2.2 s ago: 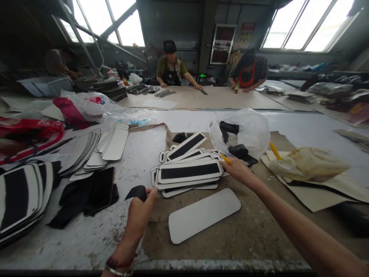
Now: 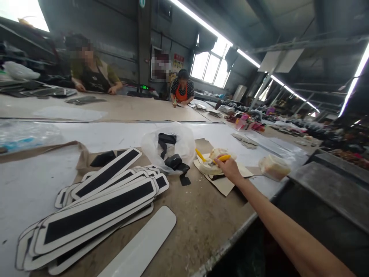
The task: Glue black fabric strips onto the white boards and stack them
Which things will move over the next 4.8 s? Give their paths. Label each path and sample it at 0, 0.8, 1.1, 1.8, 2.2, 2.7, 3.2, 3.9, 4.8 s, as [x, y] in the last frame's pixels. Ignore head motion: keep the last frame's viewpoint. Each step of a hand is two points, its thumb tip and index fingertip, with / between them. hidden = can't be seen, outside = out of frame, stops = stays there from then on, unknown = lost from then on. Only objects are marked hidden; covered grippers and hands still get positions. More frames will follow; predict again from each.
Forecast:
yellow-handled glue brush: [221, 158] [221, 155] [218, 168] outside [144, 258] [179, 214] [167, 237] outside [182, 217]
right hand: [214, 157]/[216, 160] [216, 156]/[216, 158] [213, 171]/[215, 173] outside/[120, 275] [131, 259]/[140, 255] [172, 214]/[176, 214] [159, 237]/[158, 240] outside [170, 217]/[177, 214]

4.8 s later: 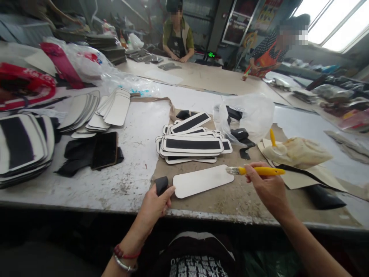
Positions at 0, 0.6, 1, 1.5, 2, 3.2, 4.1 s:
yellow-handled glue brush: [255, 171] [208, 204] [235, 192] [244, 174] [235, 174] [231, 176] [229, 174]
black fabric strip: [161, 185] [187, 201] [199, 202] [204, 183] [204, 179] stops
left hand: [175, 185]/[169, 191] [202, 214]/[206, 224] [183, 217]/[185, 230] [178, 186]/[172, 199] [178, 183]/[175, 193] stops
right hand: [246, 165]/[246, 168] [189, 182]/[197, 196] [221, 174]/[227, 180] [230, 175]/[235, 180] [228, 171]/[233, 178] [229, 176]/[232, 180] [227, 174]/[230, 178]

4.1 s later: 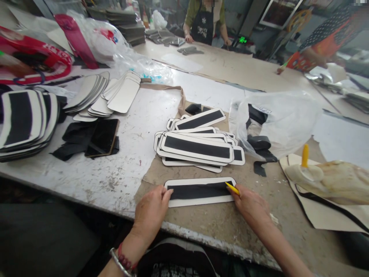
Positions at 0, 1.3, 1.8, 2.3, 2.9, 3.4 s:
yellow-handled glue brush: [234, 190] [232, 188] [236, 186] [250, 187] [263, 211] [254, 211]
white rounded board: [200, 192] [200, 194] [198, 195] [197, 195] [195, 206] [190, 201]
black fabric strip: [200, 191] [199, 191] [197, 192] [196, 193] [196, 202] [192, 198]
left hand: [168, 190]/[166, 200] [171, 191]/[163, 191] [177, 193]/[173, 189] [172, 194]/[169, 187] [157, 199]/[157, 189] [140, 189]/[151, 186]
right hand: [232, 190]/[235, 195] [230, 188]/[232, 191] [231, 187]/[235, 191] [241, 188]/[247, 197] [241, 196]/[246, 202] [232, 194]/[237, 199]

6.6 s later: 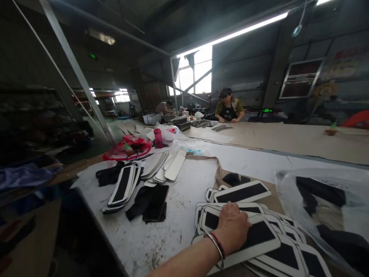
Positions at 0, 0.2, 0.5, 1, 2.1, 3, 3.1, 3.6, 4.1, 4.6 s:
white rounded board: [245, 240] [238, 245] outside stops
black fabric strip: [251, 236] [241, 243] outside stops
stack of plain white boards: [163, 167] [163, 167] [163, 167] [163, 167] [162, 169] [169, 167] [170, 167] [172, 171] [173, 172] [175, 170]
left hand: [250, 225]/[245, 224] [245, 221]/[240, 217] [191, 196]/[191, 192] [154, 172]/[151, 172] [161, 165]/[158, 165] [171, 158]/[169, 161] [172, 158]/[170, 160] [165, 166]/[159, 166] [170, 164]/[166, 164] [174, 159]/[174, 160]

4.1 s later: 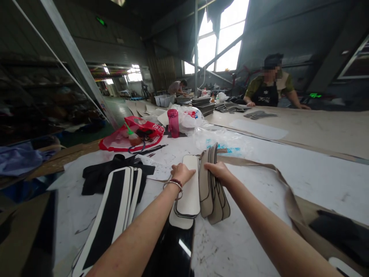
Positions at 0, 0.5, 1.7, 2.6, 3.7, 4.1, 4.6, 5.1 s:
left hand: [193, 169]/[186, 167] [204, 165]/[203, 166] unknown

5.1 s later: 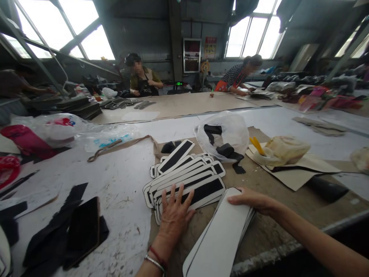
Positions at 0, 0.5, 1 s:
white rounded board: [195, 196] [184, 171] [186, 182]
black fabric strip: [199, 194] [188, 168] [186, 182]
stack of plain white boards: [220, 237] [210, 218] [215, 209]
pile of black-striped white boards: [183, 178] [180, 164] [179, 168]
left hand: [189, 205]/[194, 190] [182, 181]/[181, 169] [185, 207]/[171, 195]
right hand: [228, 199]/[226, 199] [222, 182]/[224, 184] [233, 184]/[231, 182]

